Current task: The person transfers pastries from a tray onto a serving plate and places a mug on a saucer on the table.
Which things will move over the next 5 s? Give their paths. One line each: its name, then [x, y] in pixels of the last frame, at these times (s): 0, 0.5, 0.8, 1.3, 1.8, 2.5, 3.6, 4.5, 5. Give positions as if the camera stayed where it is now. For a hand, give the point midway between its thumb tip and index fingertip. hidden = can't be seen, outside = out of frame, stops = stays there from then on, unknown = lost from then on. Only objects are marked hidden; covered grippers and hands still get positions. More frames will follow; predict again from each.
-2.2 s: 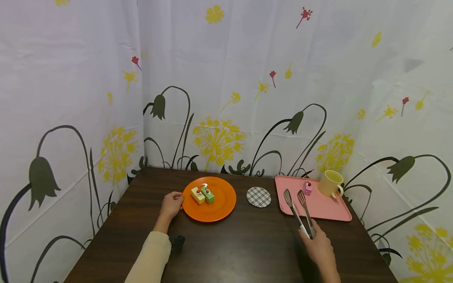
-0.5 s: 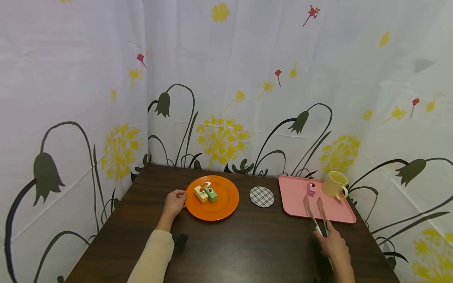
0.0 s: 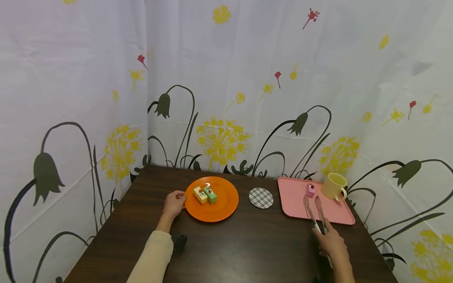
metal tongs with white handles: [320, 223] [320, 221] [319, 220] [318, 217] [319, 217] [318, 216] [321, 216] [309, 215] [296, 214]
pink cake piece: [310, 190] [310, 190] [310, 190] [310, 190] [311, 190] [311, 189] [314, 187] [300, 183] [285, 177]
right hand: [310, 222] [309, 220] [309, 218] [308, 216] [307, 217] [307, 217] [310, 217] [300, 213] [286, 211]

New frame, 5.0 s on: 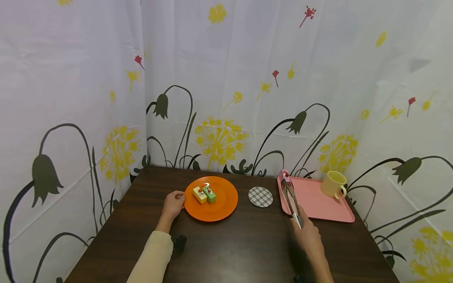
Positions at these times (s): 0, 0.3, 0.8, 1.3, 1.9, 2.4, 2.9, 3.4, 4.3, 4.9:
metal tongs with white handles: [295, 213] [286, 213] [270, 212] [255, 214] [244, 219] [243, 219] [242, 217] [243, 216] [244, 218] [249, 215]
pink cake piece: [285, 176] [274, 177] [256, 175] [236, 180] [223, 189] [221, 191] stops
right hand: [286, 210] [277, 211] [261, 209] [245, 212] [235, 219] [234, 219] [235, 218] [235, 217] [236, 217] [241, 215]

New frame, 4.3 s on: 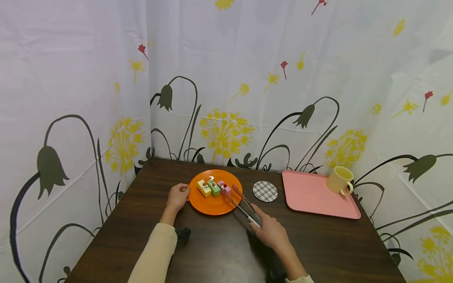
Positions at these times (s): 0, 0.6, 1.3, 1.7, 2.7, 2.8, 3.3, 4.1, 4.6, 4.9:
metal tongs with white handles: [248, 213] [254, 211] [279, 209] [298, 215] [331, 227] stops
left hand: [182, 187] [183, 187] [182, 187] [183, 187] [182, 187] [182, 187] [182, 187] [182, 187] [179, 185] [186, 177]
right hand: [241, 212] [245, 210] [270, 214] [288, 219] [322, 232] [322, 233] [321, 238] [320, 231] [335, 221] [338, 213]

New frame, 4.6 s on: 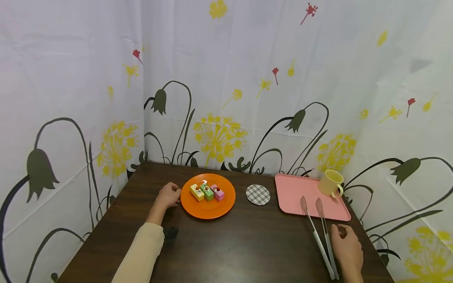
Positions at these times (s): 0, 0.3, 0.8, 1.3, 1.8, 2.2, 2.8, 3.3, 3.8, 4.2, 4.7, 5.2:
yellow mug: [331, 183] [331, 183] [331, 183] [331, 183] [331, 183] [330, 182] [329, 183] [330, 184] [331, 184] [333, 184] [324, 180] [307, 181]
left hand: [172, 189] [179, 180] [227, 175] [240, 186] [239, 188] stops
right hand: [325, 223] [328, 215] [327, 194] [334, 188] [333, 186] [331, 188] [327, 190] unknown

